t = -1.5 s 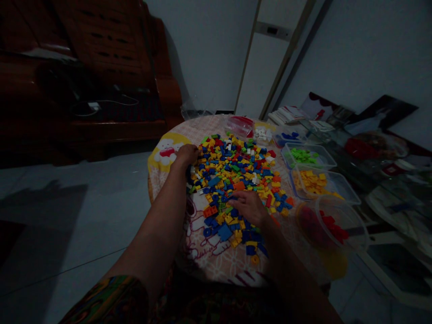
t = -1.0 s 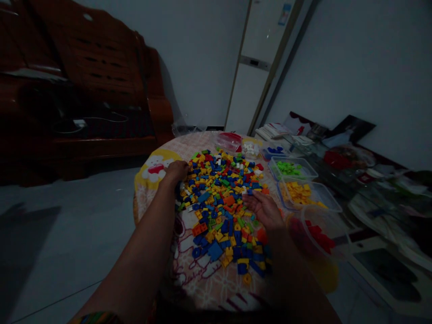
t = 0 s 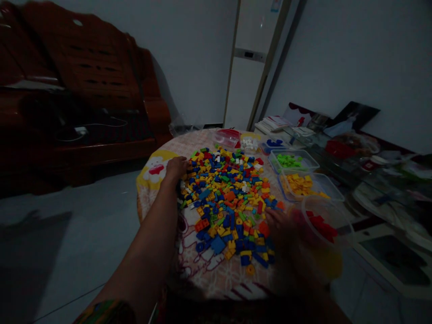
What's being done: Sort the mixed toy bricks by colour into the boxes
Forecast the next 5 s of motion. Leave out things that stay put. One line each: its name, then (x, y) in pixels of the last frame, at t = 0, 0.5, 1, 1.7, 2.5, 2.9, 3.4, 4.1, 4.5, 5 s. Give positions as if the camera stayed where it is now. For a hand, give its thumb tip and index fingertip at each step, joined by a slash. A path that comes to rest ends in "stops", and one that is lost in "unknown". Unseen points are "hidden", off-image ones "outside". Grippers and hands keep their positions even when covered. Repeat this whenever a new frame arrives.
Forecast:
small white toy brick: hidden hidden hidden hidden hidden hidden (227, 220) (258, 174) hidden hidden
left hand: (187, 162)/(186, 160) (199, 112)/(208, 113) (225, 90)/(248, 92) (235, 110)/(250, 114) (224, 212)/(226, 212) (223, 215)/(230, 213) (228, 231)/(232, 217) (260, 173)/(258, 175) unknown
right hand: (268, 215)/(262, 211) (253, 218)/(246, 211) (237, 223)/(232, 205) (251, 204)/(251, 195) (271, 226)/(266, 231) stops

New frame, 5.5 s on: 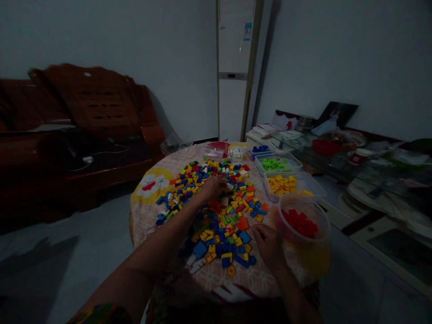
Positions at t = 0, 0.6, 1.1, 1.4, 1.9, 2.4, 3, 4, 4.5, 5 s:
small white toy brick: (229, 186) (236, 183) (234, 152) hidden hidden hidden hidden hidden hidden hidden
small white toy brick: hidden hidden hidden hidden hidden (242, 212) (254, 214) (246, 219) (235, 187) hidden
left hand: (222, 189)/(227, 189) (235, 186)/(234, 185) (238, 148)/(237, 148) (232, 171)/(232, 168) (230, 206)/(231, 201) (245, 219)/(247, 209) (240, 213)/(241, 201) (249, 212)/(246, 211) (240, 188)/(235, 187) unknown
right hand: (254, 228)/(251, 232) (255, 228)/(251, 232) (254, 228)/(250, 232) (254, 228)/(251, 232) (255, 228)/(251, 232) (244, 211)/(243, 216) (252, 214)/(251, 217) (250, 217)/(249, 204) (255, 224)/(249, 222) (255, 225)/(248, 223)

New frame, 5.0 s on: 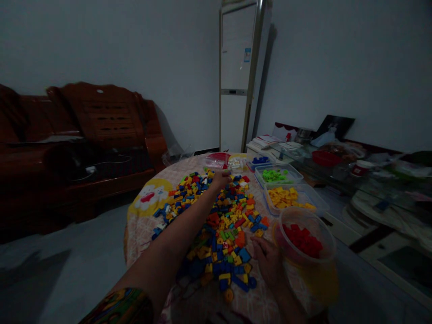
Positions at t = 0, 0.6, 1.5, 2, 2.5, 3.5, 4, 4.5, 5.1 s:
small white toy brick: hidden hidden hidden (233, 192) (233, 161) hidden hidden hidden hidden

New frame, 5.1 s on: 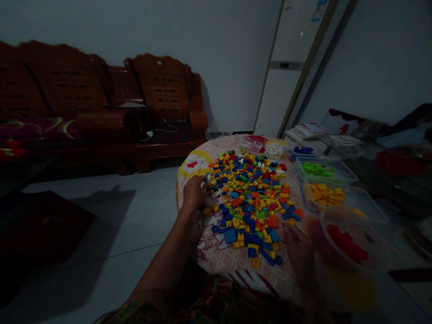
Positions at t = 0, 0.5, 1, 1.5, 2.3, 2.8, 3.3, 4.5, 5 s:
small white toy brick: (203, 184) (208, 178) (263, 172) hidden hidden hidden hidden hidden hidden
small white toy brick: hidden hidden hidden hidden hidden (207, 171) (223, 180) (263, 207) (265, 174)
left hand: (209, 184)/(209, 181) (206, 185)/(206, 182) (270, 169)/(266, 172) unknown
right hand: (285, 228)/(281, 224) (286, 228)/(280, 224) (285, 226)/(279, 223) (286, 227)/(278, 223) (286, 228)/(280, 224) (286, 228)/(280, 224) (287, 227)/(282, 223) (273, 216)/(274, 223) (288, 223)/(283, 218)

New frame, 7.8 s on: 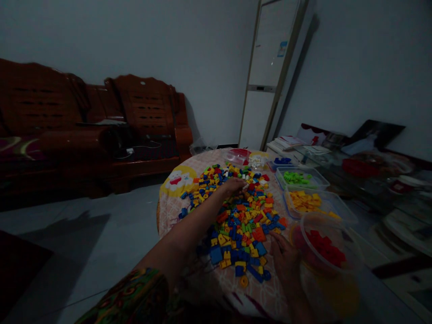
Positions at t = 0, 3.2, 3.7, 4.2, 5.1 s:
small white toy brick: hidden (221, 194) (246, 187) hidden hidden
left hand: (249, 183)/(246, 184) (223, 196)/(221, 192) (249, 186)/(248, 187) unknown

